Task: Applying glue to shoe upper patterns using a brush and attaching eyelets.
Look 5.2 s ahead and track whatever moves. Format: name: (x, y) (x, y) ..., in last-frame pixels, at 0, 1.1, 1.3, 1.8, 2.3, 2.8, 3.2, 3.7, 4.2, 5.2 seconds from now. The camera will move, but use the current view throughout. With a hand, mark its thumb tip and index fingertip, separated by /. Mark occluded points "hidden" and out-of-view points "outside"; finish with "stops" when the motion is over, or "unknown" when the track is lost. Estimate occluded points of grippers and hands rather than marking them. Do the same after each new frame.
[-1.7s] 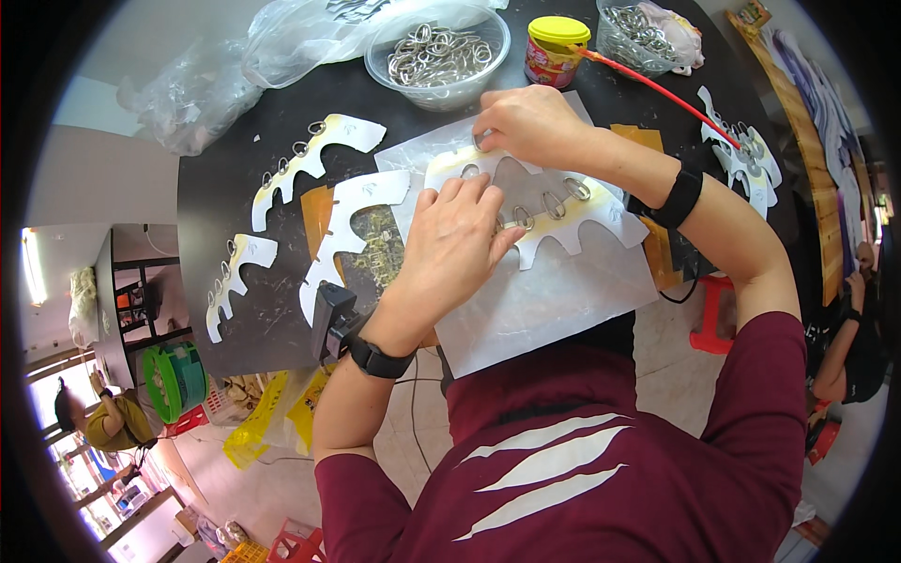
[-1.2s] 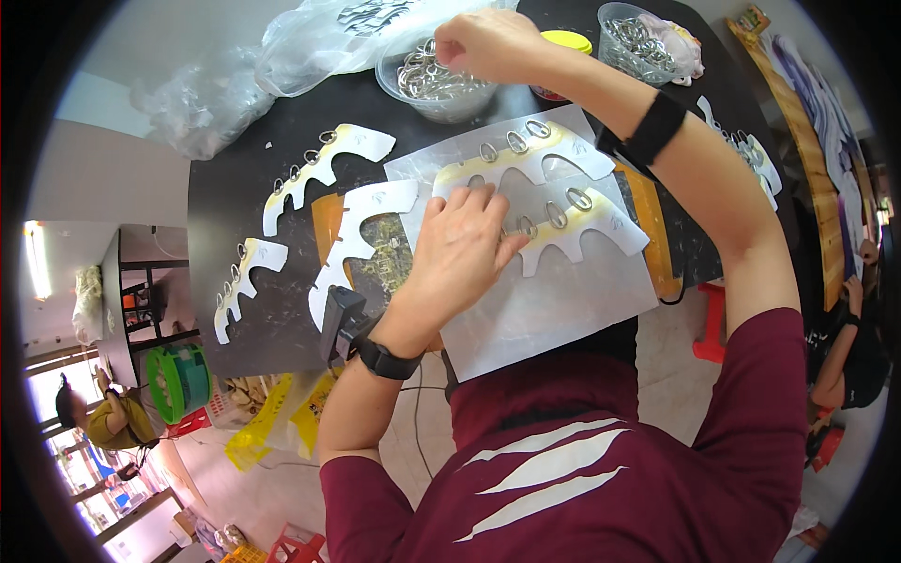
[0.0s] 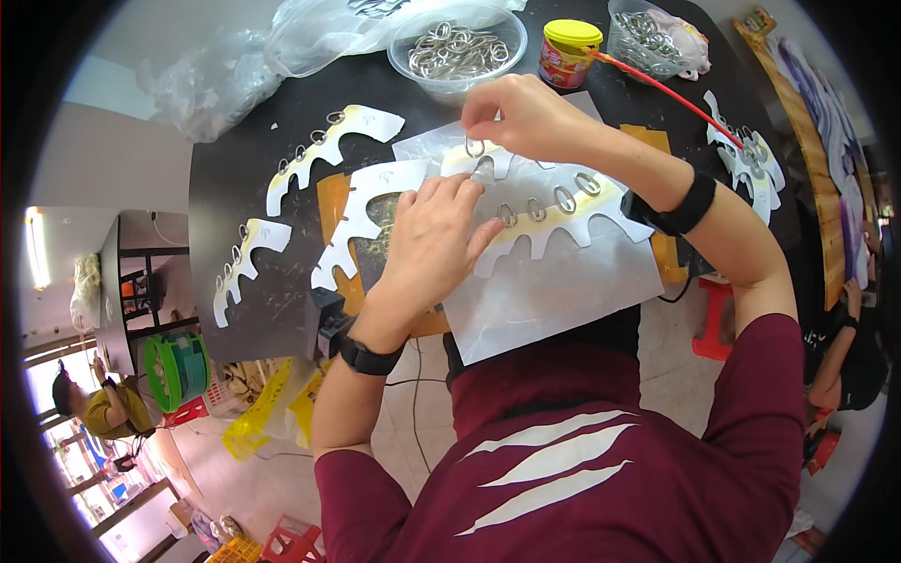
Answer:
white shoe upper pattern with eyelets: (560, 217) (560, 217) (560, 217) (560, 217) (560, 217) (560, 217) (568, 217) (567, 214) (569, 210) (402, 215)
right hand: (477, 131)/(472, 126) (479, 144)/(474, 134) (479, 145)/(474, 136) (476, 125)/(476, 120) (637, 182)/(629, 176) (647, 208)/(634, 198) (625, 198)/(623, 198) (630, 181)/(625, 175) (636, 167)/(630, 159) (585, 117)/(567, 94)

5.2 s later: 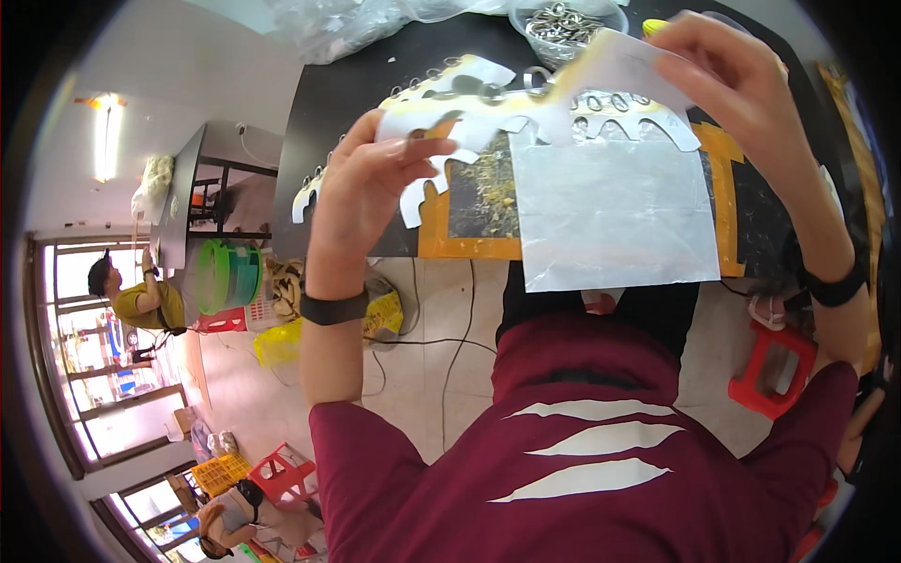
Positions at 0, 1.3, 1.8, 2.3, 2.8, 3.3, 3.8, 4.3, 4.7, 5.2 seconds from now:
white shoe upper pattern with eyelets: (518, 107) (364, 212) (353, 214) stops
white notched shoe upper pattern: (448, 149) (459, 150) (611, 171) (638, 177) stops
red-handled glue brush: (749, 99) (749, 99) (749, 99) (749, 99) (748, 77) (766, 59) (775, 75) (784, 97) (799, 68) hidden
left hand: (393, 140)/(417, 116) (322, 274)/(330, 261) (322, 267)/(311, 254) (582, 248)/(590, 228) (643, 58)/(656, 11) (653, 60)/(662, 14) (645, 62)/(660, 13) (621, 125)/(633, 64) (570, 194)/(570, 144) (579, 246)/(585, 205)
right hand: (668, 74)/(657, 58) (490, 113)/(495, 98) (653, 145)/(652, 130) (699, 166)/(700, 145) (734, 77)/(723, 62) (746, 53)/(742, 49) (788, 70)/(779, 67) (797, 107)/(784, 91) (832, 113)/(815, 88) unknown

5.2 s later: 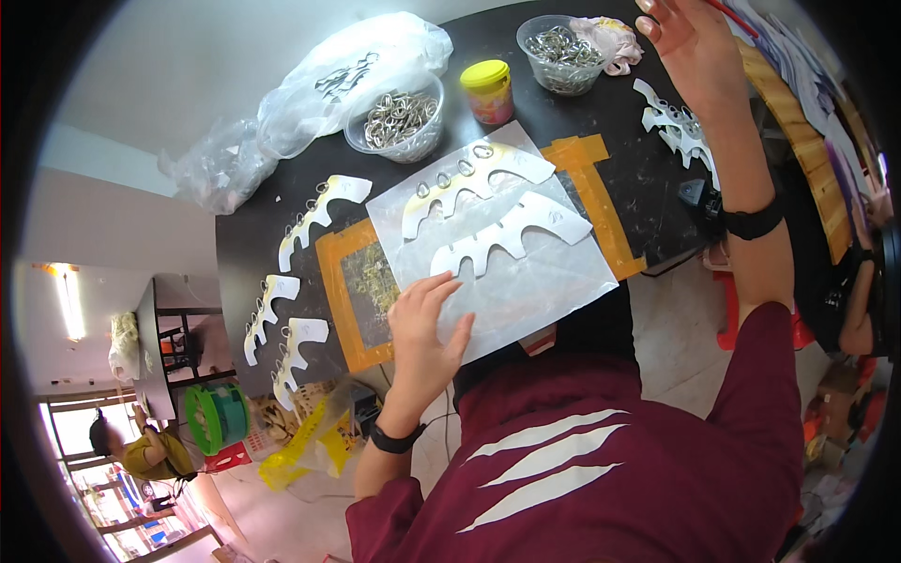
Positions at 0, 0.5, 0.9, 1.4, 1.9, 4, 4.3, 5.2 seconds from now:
red-handled glue brush: (718, 7) (634, 170) (629, 182) (629, 179) (627, 190) (607, 199) (610, 202) (618, 203)
left hand: (467, 320)/(455, 285) (553, 298)/(536, 256) (561, 290)/(541, 247) (560, 283)/(540, 244) (561, 283)/(540, 246) (561, 297)/(540, 251) (562, 297)/(541, 250) (555, 303)/(538, 262)
right hand: outside (666, 156)/(650, 156) (647, 173)/(639, 175) (643, 173)/(639, 175) (642, 179)/(639, 182) (623, 188)/(620, 191) (623, 193)/(620, 198) (631, 194)/(628, 198)

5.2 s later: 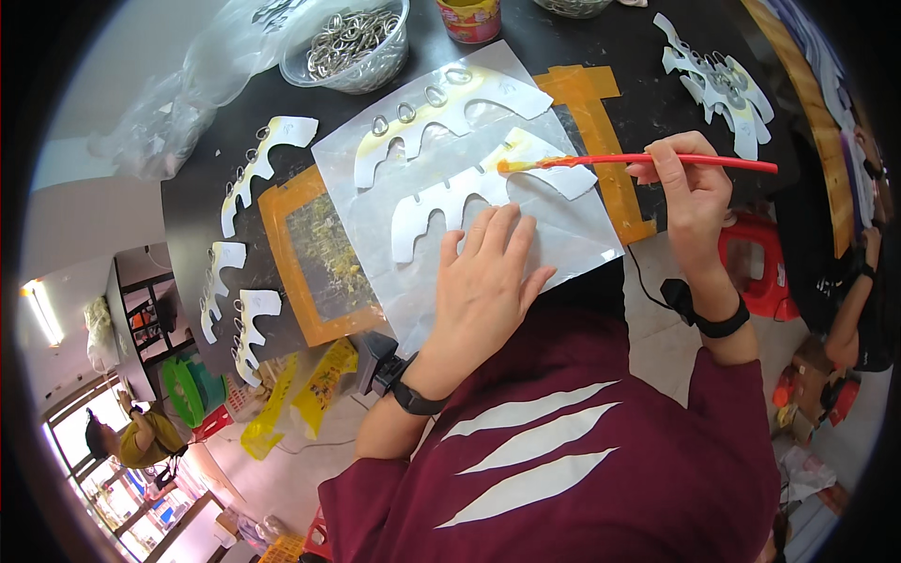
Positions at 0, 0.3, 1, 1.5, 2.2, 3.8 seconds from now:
red-handled glue brush: (639, 159) (605, 160) (595, 202) (584, 199) (598, 184) (638, 137)
left hand: (546, 268)/(528, 219) (543, 271)/(527, 221) (499, 274)/(475, 227) stops
right hand: (656, 150)/(650, 154) (614, 154)/(607, 155) (619, 212)/(606, 207) (600, 211)/(590, 201) (612, 197)/(601, 189) (674, 123)/(658, 125)

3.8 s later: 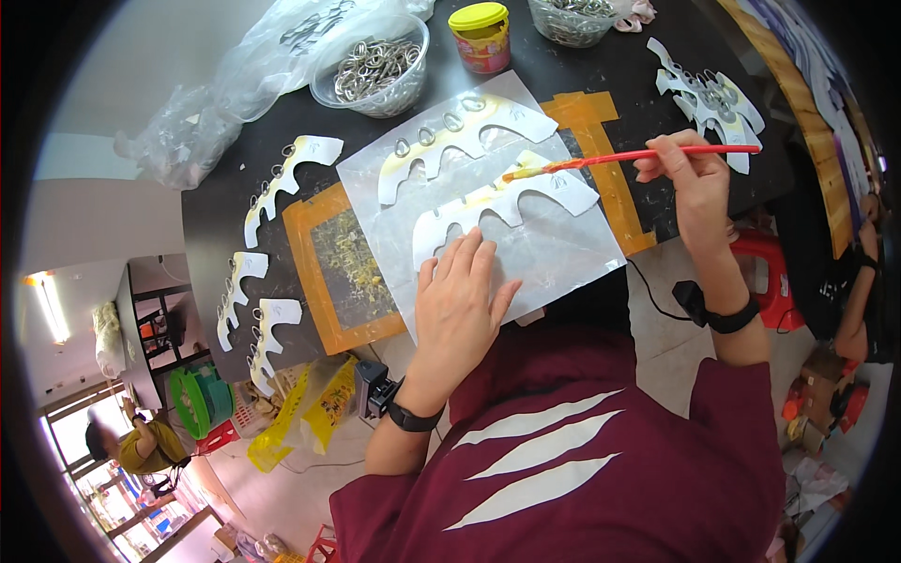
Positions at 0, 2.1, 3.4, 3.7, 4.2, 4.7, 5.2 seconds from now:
red-handled glue brush: (633, 155) (597, 3) outside (613, 2) (544, 232) (534, 230) (541, 227)
right hand: (665, 140)/(651, 143) outside/(591, 3) (730, 22)/outside (738, 56)/(701, 17) (565, 238)/(549, 230) stops

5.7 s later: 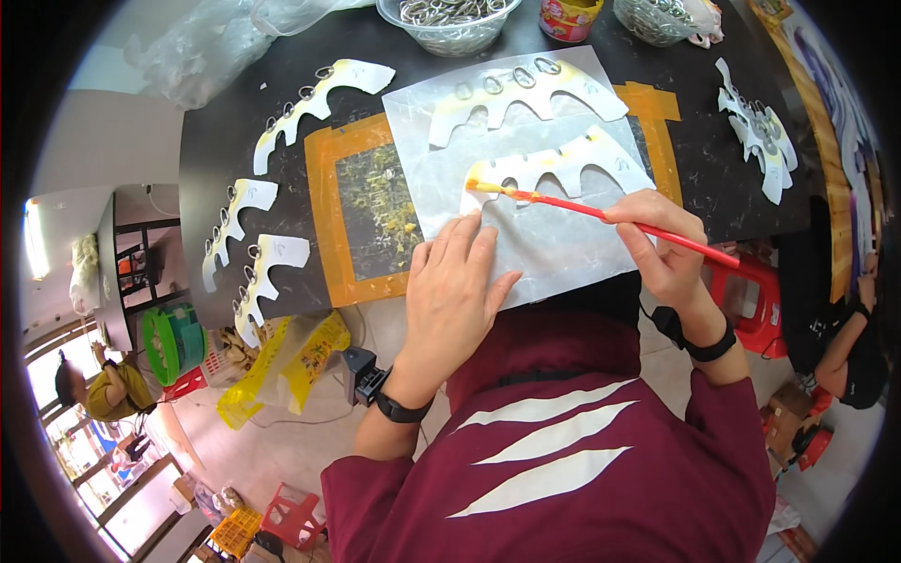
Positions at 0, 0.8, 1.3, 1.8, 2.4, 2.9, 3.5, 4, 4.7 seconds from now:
red-handled glue brush: (604, 215) (628, 206) (609, 205) (604, 218) (617, 216) (621, 207) (621, 208) (647, 215) (602, 229)
right hand: (627, 221)/(616, 211) (644, 217)/(634, 205) (632, 217)/(622, 207) (623, 227)/(613, 216) (638, 224)/(630, 215) (638, 218)/(630, 207) (642, 219)/(633, 210) (655, 226)/(649, 215) (620, 233)/(613, 225)

